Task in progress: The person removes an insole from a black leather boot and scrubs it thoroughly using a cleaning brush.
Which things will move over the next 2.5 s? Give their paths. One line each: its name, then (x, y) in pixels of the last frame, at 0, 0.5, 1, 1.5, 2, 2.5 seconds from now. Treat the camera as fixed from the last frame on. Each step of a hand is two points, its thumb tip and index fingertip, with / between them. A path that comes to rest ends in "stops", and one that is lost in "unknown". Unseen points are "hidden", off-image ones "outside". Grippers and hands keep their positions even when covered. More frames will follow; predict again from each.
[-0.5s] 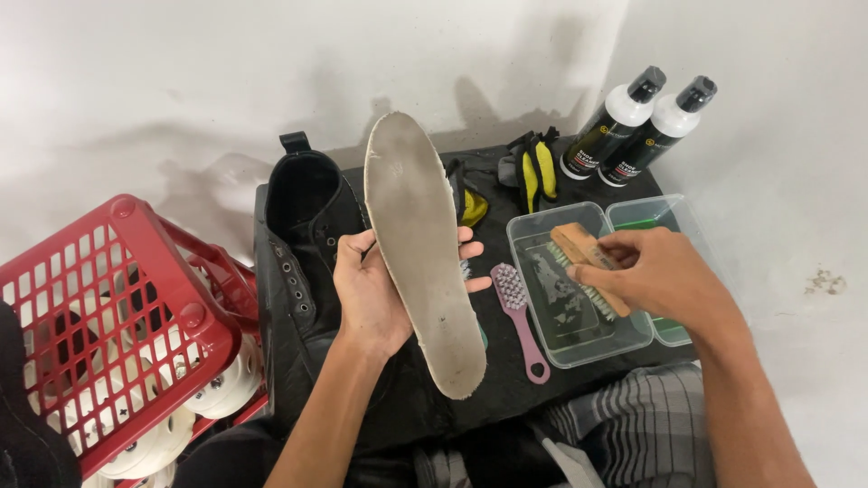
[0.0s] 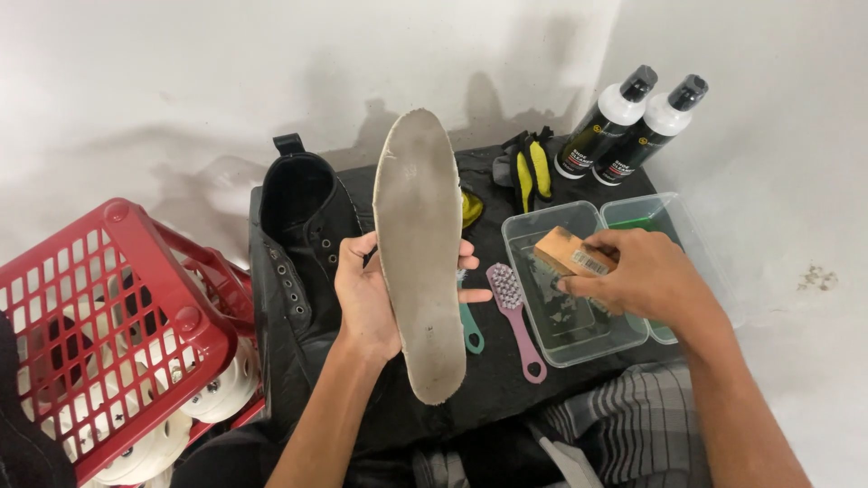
beige shoe insole: (420, 258) (423, 258) (420, 292) (413, 294) (419, 305) (416, 308)
wooden cleaning brush: (580, 264) (577, 244) (454, 235) (446, 186) (442, 194) (452, 207)
left hand: (379, 236)/(456, 229) (380, 235)/(457, 215) (384, 217)/(462, 247) (378, 211)/(453, 251) (383, 223)/(458, 251) (383, 228)/(459, 251)
right hand: (562, 285)/(580, 258) (558, 261)/(579, 224) (450, 271)/(428, 221) (443, 212)/(424, 178) (445, 224)/(427, 170) (450, 242)/(431, 177)

